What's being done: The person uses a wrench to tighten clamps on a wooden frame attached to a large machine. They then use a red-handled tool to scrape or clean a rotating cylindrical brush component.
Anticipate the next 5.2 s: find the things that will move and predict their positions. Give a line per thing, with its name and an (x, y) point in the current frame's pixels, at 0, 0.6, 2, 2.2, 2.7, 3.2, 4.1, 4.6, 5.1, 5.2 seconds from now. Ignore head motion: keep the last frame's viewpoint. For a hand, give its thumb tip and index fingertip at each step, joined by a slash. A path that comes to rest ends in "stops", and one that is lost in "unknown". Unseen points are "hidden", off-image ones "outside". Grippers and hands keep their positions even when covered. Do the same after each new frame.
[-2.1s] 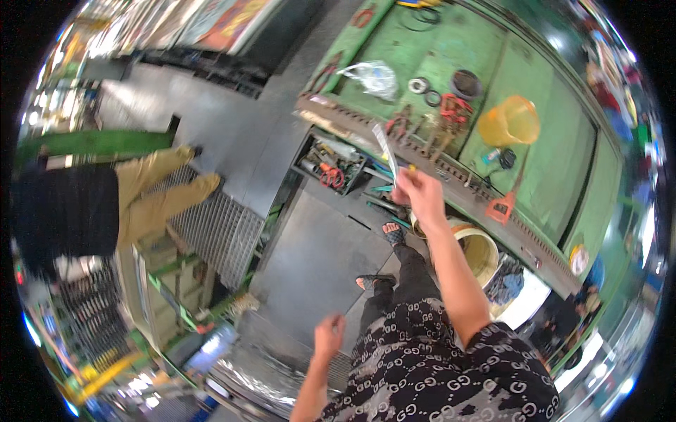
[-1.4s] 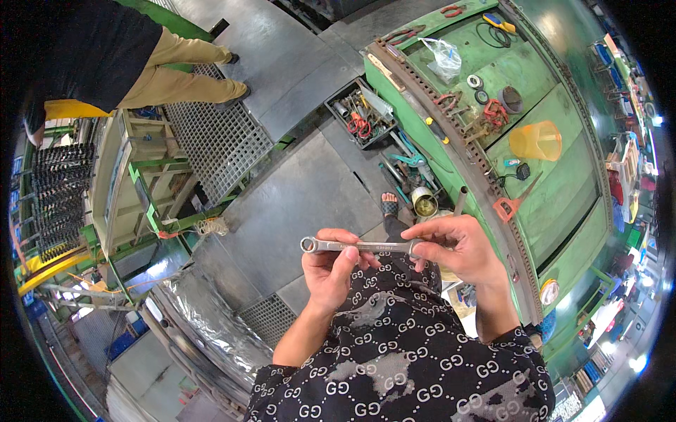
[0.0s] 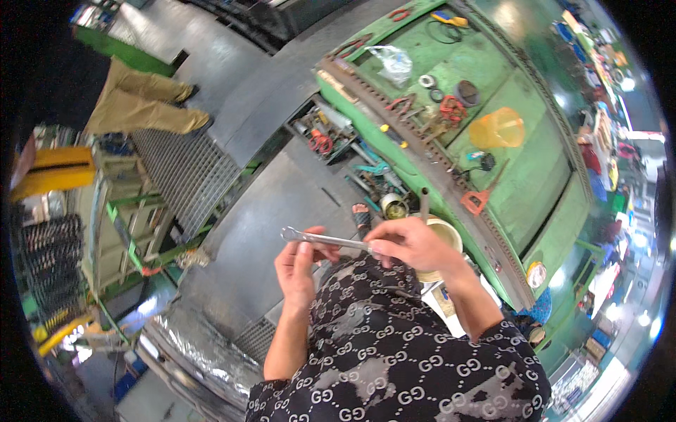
silver wrench: (330, 241) (419, 121) hidden hidden hidden hidden hidden hidden hidden hidden
left hand: (303, 241)/(317, 229) (302, 307)/(300, 313) outside outside (315, 346)/(319, 349) (326, 343)/(330, 340) (267, 365)/(269, 363) (253, 375)/(255, 373) (259, 377)/(264, 376) (252, 375)/(257, 374)
right hand: (373, 245)/(366, 243) (410, 127)/(407, 128) (383, 244)/(385, 244) (396, 260)/(400, 260) (324, 297)/(335, 274) (284, 306)/(286, 295) (225, 298)/(229, 293) (165, 249)/(171, 247) (159, 223)/(163, 221) (167, 229)/(171, 229)

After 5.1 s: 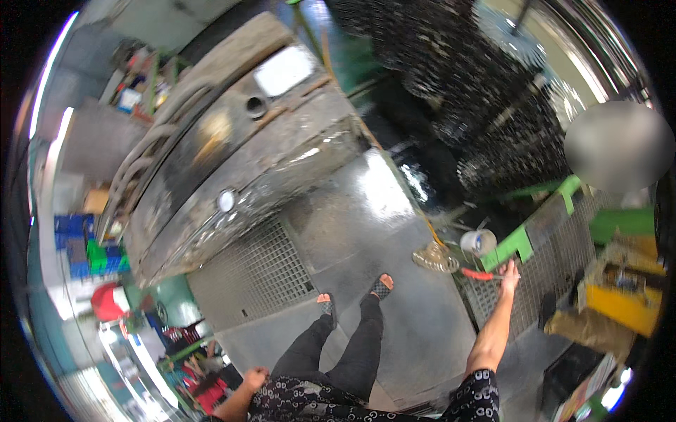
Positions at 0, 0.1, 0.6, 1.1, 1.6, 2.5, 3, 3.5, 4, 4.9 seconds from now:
dark metal pipe: hidden hidden (318, 301) (226, 274) (211, 205) hidden hidden hidden (177, 178) (212, 196)
left hand: (263, 374)/(264, 373) (265, 367)/(265, 367) (273, 312)/(276, 293) (233, 274)/(230, 284) (222, 199)/(221, 214) (180, 260)/(187, 262) (183, 229)/(187, 228) (159, 224)/(164, 226) (181, 186)/(196, 183) (210, 217)/(223, 219)
right hand: (507, 261)/(503, 261) (495, 280)/(491, 283) (324, 322)/(328, 329) (230, 311)/(251, 285) (263, 265)/(283, 247) (263, 344)/(273, 339) (213, 339)/(225, 334) (195, 341)/(206, 332) (237, 309)/(244, 316) (253, 268)/(262, 268)

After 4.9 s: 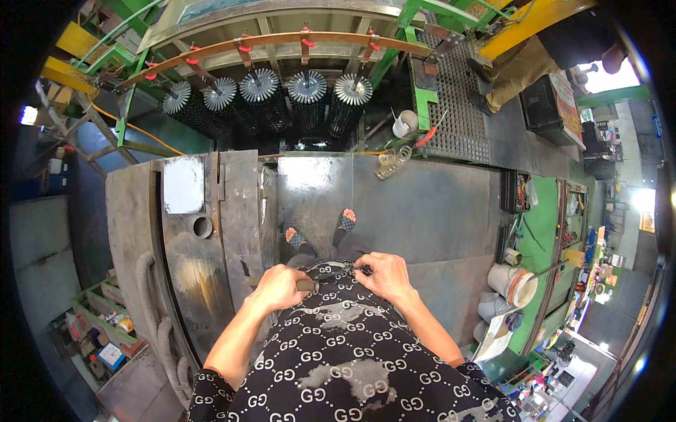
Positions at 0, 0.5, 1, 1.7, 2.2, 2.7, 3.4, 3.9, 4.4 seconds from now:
dark metal pipe: (285, 284) (324, 266) (285, 199) (289, 86) (323, 50) (332, 14) (346, 27) (358, 14) (409, 13)
red C-clamp: (374, 42) (374, 42) (374, 42) (374, 42) (374, 42) (374, 42) (372, 47) (366, 54) (372, 51)
left hand: (303, 292)/(308, 283) (332, 273)/(333, 264) (300, 211)/(298, 207) (255, 70)/(270, 84) (285, 35)/(295, 40) (307, 3)/(312, 10) (324, 16)/(327, 22) (354, 6)/(357, 15) (408, 10)/(404, 10)
right hand: (359, 272)/(361, 266) (381, 260)/(382, 253) (355, 218)/(358, 216) (356, 114)/(358, 114) (357, 52)/(346, 54) (381, 41)/(385, 41) (379, 43)/(383, 44) (368, 54)/(368, 56) (371, 53)/(372, 55)

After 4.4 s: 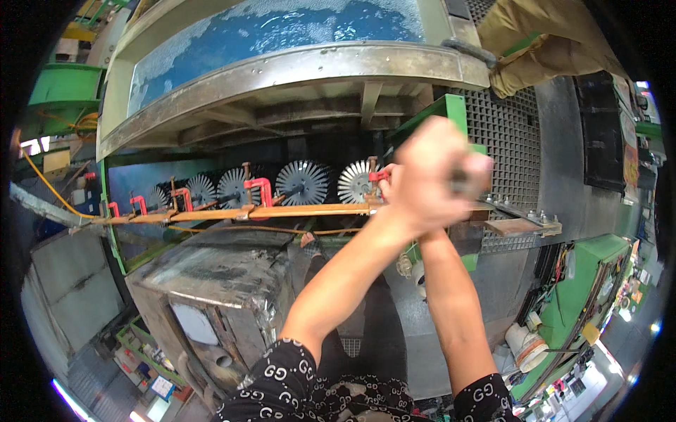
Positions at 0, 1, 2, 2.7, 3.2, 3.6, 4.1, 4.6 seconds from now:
dark metal pipe: (459, 179) (459, 177) (272, 275) (201, 181) (203, 174) (289, 166) (208, 178) (268, 175)
red C-clamp: (378, 176) (377, 175) (486, 200) (489, 216) stops
red C-clamp: (260, 190) (260, 190) (260, 190) (260, 190) (277, 183) (276, 184) (275, 184) (269, 181)
left hand: (459, 163)/(446, 161) (478, 155)/(448, 166) (202, 312)/(236, 312) (156, 173)/(169, 187) (171, 157)/(185, 173) (339, 179)/(332, 174) (165, 172)/(174, 187) (273, 166)/(258, 172)
right hand: (378, 181)/(380, 177) (387, 176)/(388, 168) (475, 242)/(474, 227) (266, 201)/(278, 181) (279, 192)/(285, 184) (281, 189)/(287, 179) (281, 189)/(287, 181) (281, 184)/(283, 173)

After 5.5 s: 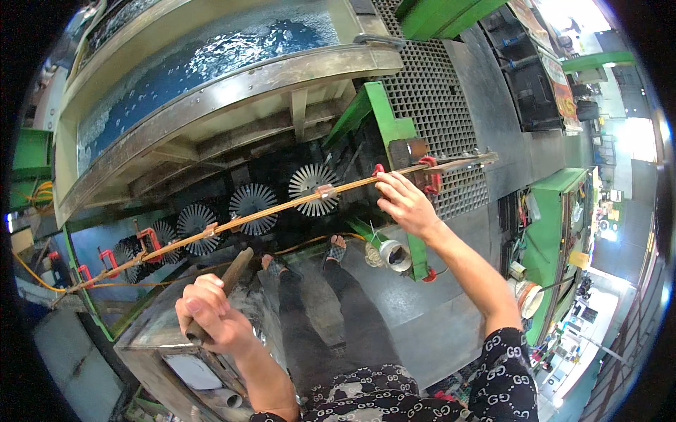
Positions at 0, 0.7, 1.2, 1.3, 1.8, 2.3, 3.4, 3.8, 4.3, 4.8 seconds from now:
dark metal pipe: (225, 287) (130, 306) (112, 236) (114, 235) (163, 203) (110, 241) (135, 325) (178, 350) (213, 362) (168, 351)
red C-clamp: (379, 172) (426, 174) stops
red C-clamp: (150, 242) (150, 242) (150, 242) (150, 242) (163, 233) (161, 231) (295, 196) (406, 173) (400, 170) (415, 180)
left hand: (184, 304)/(211, 316) (93, 329)/(110, 336) (85, 234)/(93, 243) (85, 233)/(93, 241) (183, 185)/(185, 186) (84, 241)/(94, 253) (124, 334)/(139, 341) (157, 356)/(176, 363) (183, 368)/(204, 378) (145, 359)/(160, 365)
right hand: (389, 206)/(388, 200) (256, 307)/(251, 289) (165, 243)/(166, 224) (165, 238)/(168, 218) (170, 229)/(174, 222) (169, 233)/(174, 224) (317, 201)/(308, 195) (410, 194)/(407, 185) (395, 200)/(389, 182) (318, 241)/(306, 219)

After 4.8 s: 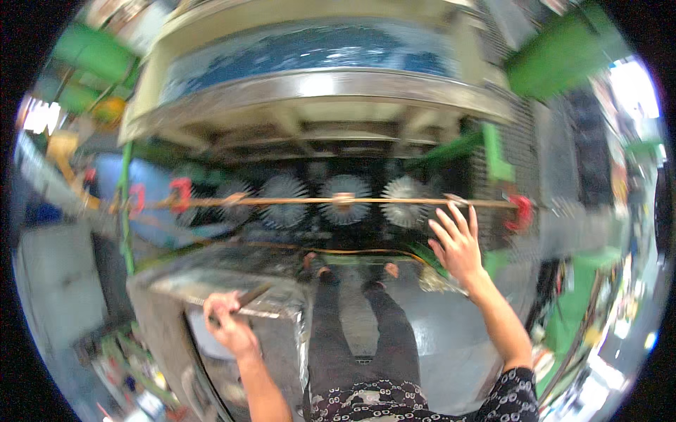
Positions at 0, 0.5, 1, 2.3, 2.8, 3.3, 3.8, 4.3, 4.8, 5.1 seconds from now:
dark metal pipe: (245, 300) (139, 197) (147, 167) (157, 172) (142, 142) (160, 171) (196, 157) (191, 286) (255, 313) (288, 328)
red C-clamp: (182, 194) (182, 194) (182, 194) (191, 190) (189, 188) (188, 186) (184, 191) (264, 158) (500, 203) (505, 207)
left hand: (211, 299)/(225, 311) (113, 195)/(123, 206) (125, 146)/(133, 158) (130, 156)/(137, 162) (145, 138)/(148, 141) (130, 164)/(135, 171) (198, 155)/(193, 155) (167, 288)/(178, 300) (221, 307)/(234, 324) (261, 322)/(269, 339)
right hand: (432, 243)/(434, 221) (239, 209)/(236, 184) (206, 183)/(212, 168) (205, 180)/(214, 177) (206, 177)/(212, 171) (203, 177)/(211, 172) (202, 178)/(210, 172) (297, 159)/(293, 152) (500, 228)/(499, 219) (498, 238)/(497, 231)

